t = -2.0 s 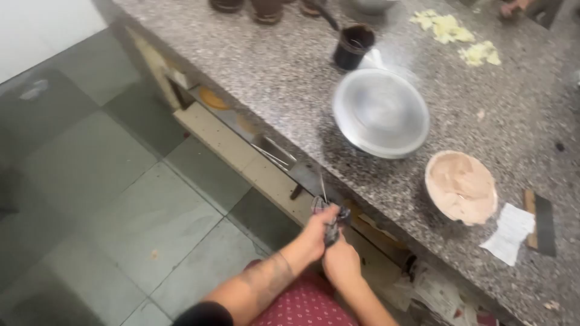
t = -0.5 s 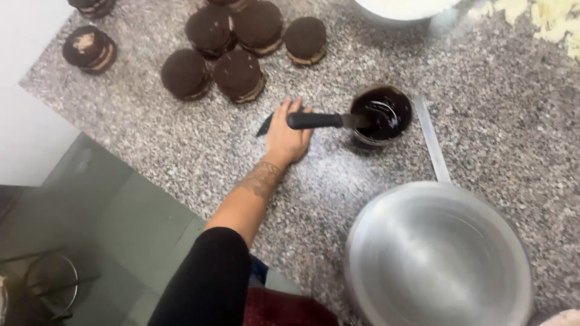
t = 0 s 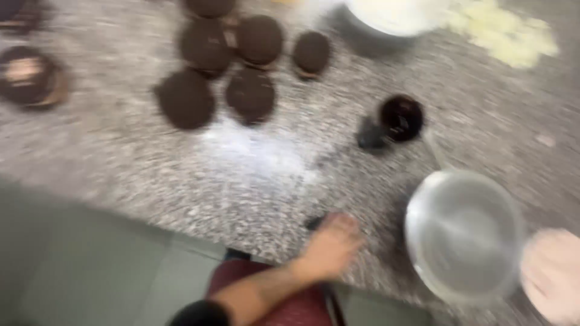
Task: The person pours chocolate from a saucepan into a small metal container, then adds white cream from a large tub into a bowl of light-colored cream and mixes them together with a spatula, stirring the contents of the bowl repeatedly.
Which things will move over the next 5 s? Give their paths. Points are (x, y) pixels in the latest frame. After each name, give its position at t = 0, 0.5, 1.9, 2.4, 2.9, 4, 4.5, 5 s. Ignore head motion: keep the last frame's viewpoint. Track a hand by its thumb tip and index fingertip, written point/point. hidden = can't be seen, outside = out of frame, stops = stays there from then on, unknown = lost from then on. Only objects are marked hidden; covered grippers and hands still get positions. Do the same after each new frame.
dark checkered cloth: (316, 223) (227, 185) (259, 191) stops
round silver cake turntable: (466, 235) (466, 235) (391, 231) (381, 224) (381, 222) (339, 210) stops
small cup of dark chocolate: (401, 119) (401, 119) (401, 119) (401, 119) (401, 119) (437, 130) (527, 217) (523, 220)
chocolate-coated spatula with black handle: (375, 132) (375, 132) (375, 132) (375, 132) (375, 132) (445, 113) (567, 194) (542, 200)
left hand: (352, 259)/(359, 239) (268, 203)/(270, 184) (347, 206)/(352, 199) (336, 189)/(345, 187) (331, 190)/(337, 188) (435, 141)/(432, 140) (518, 222)/(511, 216) (515, 219)/(512, 217)

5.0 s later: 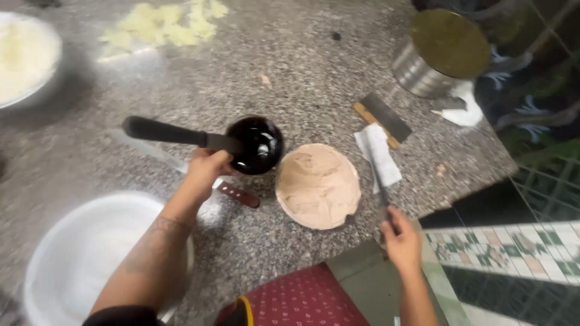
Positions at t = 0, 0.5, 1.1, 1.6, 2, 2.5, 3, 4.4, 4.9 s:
long palette knife with black handle: (381, 188) (420, 192) (430, 265) (362, 237) (364, 225) (375, 227) (398, 209) (366, 182) (366, 182)
small cup of dark chocolate: (253, 145) (258, 150) (306, 145) (335, 152) (321, 145) (297, 143) (323, 137) (364, 90) (351, 111)
chocolate-coated spatula with black handle: (188, 137) (188, 120) (274, 169) (316, 171) (276, 93) (224, 104) (269, 113) (303, 71) (284, 101)
round gold cake board: (450, 43) (450, 43) (450, 43) (450, 43) (450, 43) (450, 43) (450, 43) (450, 53) (442, 96)
large steel pot of chocolate: (438, 59) (438, 59) (438, 59) (438, 59) (438, 59) (438, 59) (438, 59) (453, 60) (448, 84)
left hand: (226, 155)/(228, 154) (233, 147)/(229, 154) (289, 150)/(276, 154) (319, 159)/(311, 157) (297, 135)/(292, 134) (269, 135)/(265, 140) (294, 133)/(292, 134) (332, 99)/(331, 96) (319, 123)/(315, 120)
right hand: (383, 228)/(388, 212) (404, 224)/(417, 209) (413, 279)/(429, 271) (372, 290)/(381, 275) (373, 278)/(376, 259) (390, 279)/(391, 260) (416, 252)/(416, 230) (416, 70)/(424, 53) (452, 112)/(444, 102)

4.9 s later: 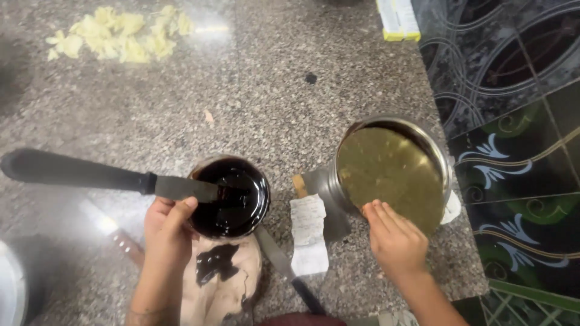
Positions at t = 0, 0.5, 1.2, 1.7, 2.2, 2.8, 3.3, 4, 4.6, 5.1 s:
small cup of dark chocolate: (227, 197) (139, 172) (300, 184) (269, 165) (293, 173) (290, 117) (296, 113) stops
chocolate-coated spatula with black handle: (122, 179) outside (292, 74) (308, 192) (356, 200) (435, 203) (377, 133) (375, 182) (397, 193) (408, 179)
round gold cake board: (390, 179) (246, 129) (210, 130) stops
large steel pot of chocolate: (390, 172) (370, 184) (370, 184) (370, 184) (370, 184) (370, 184) (369, 176) stops
left hand: (191, 200)/(191, 194) (83, 182)/(86, 166) (275, 170)/(261, 176) (240, 159)/(232, 168) (266, 162)/(254, 169) (277, 120)/(275, 127) (333, 138)/(333, 132) (335, 139)/(335, 134) (329, 135)/(330, 129) (323, 131)/(325, 130)
right hand: (377, 215)/(370, 199) (240, 199)/(233, 186) (293, 141)/(292, 120) (371, 230)/(328, 195) (382, 247)/(373, 237) (459, 238)/(440, 207) (409, 142)/(380, 131) (377, 184)/(377, 169) (404, 202)/(399, 184) (421, 192)/(411, 170)

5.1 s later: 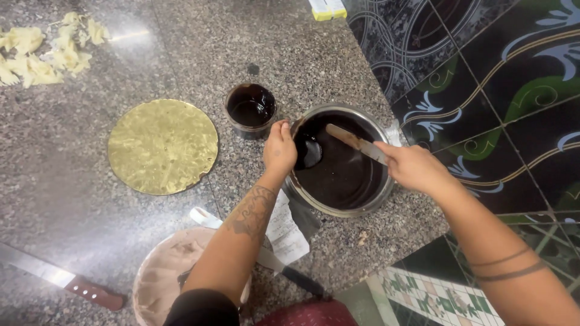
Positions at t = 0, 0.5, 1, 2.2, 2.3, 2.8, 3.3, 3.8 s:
chocolate-coated spatula with black handle: (373, 152) (333, 168) (341, 168) (339, 174) (341, 172) (289, 111) (270, 114) (302, 97)
left hand: (285, 124)/(286, 122) (286, 126)/(287, 124) (284, 124)/(288, 123) (285, 148)/(271, 135) (285, 149)/(271, 136) (286, 150)/(273, 136) (287, 148)/(276, 136) (288, 149)/(279, 135)
right hand: (388, 161)/(374, 143) (338, 171)/(331, 157) (348, 174)/(339, 160) (343, 180)/(339, 160) (345, 179)/(342, 160) (324, 130)/(306, 111) (276, 122)/(280, 116) (325, 102)/(308, 90)

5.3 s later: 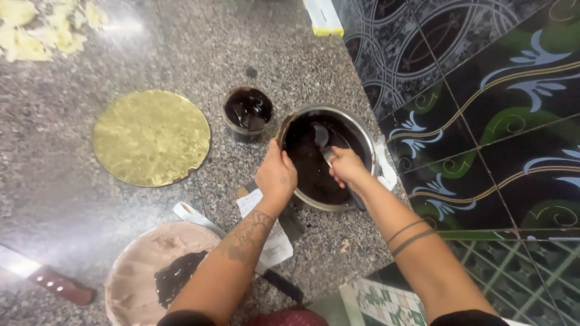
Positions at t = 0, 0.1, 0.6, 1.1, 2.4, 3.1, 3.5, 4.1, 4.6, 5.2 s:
chocolate-coated spatula with black handle: (330, 156) (327, 156) (324, 163) (342, 134) (269, 127) (268, 120) (272, 118) (347, 141) (330, 122) (362, 144)
large steel pot of chocolate: (326, 158) (328, 159) (334, 166) (327, 162) (321, 163) (318, 161) (319, 162) (327, 152) (352, 154) (359, 157)
right hand: (331, 157)/(333, 145) (330, 159)/(331, 146) (332, 168)/(329, 153) (359, 151)/(345, 132) (280, 138)/(278, 129) (281, 135)/(275, 122) (289, 128)/(285, 118) (367, 150)/(351, 139) (348, 129)/(337, 122) (338, 154)/(337, 151)

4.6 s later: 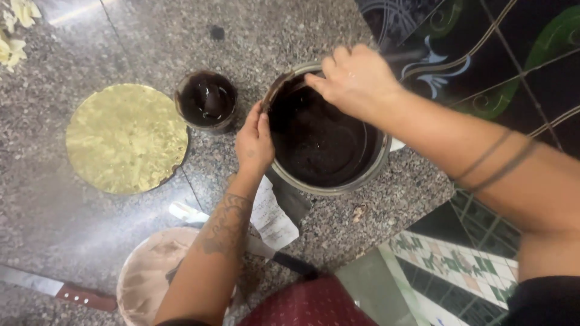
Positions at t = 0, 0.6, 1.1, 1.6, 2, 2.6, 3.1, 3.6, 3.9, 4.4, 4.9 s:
chocolate-coated spatula with black handle: (304, 83) (350, 102) (330, 90) (346, 102) (359, 120) (340, 100) (327, 98) (328, 127) (353, 139) (285, 103) (229, 102)
large steel pot of chocolate: (326, 129) (330, 130) (323, 127) (323, 125) (324, 132) (324, 118) (323, 116) (327, 133) (333, 132) (322, 140) (322, 140)
left hand: (263, 116)/(259, 102) (266, 114)/(262, 100) (264, 114)/(260, 102) (266, 112)/(262, 99) (269, 115)/(265, 103) (271, 111)/(266, 97) (274, 117)/(262, 88) (283, 110)/(280, 85) (281, 105)/(276, 90) (251, 124)/(266, 122) (224, 129)/(234, 124)
right hand: (329, 88)/(314, 81) (322, 121)/(322, 116) (339, 112)/(329, 106) (334, 105)/(333, 104) (342, 111)/(339, 109) (351, 101)/(341, 92) (332, 96)/(318, 92) (331, 125)/(319, 118) (356, 141)/(344, 128) (322, 123)/(299, 106) (251, 108)/(233, 100)

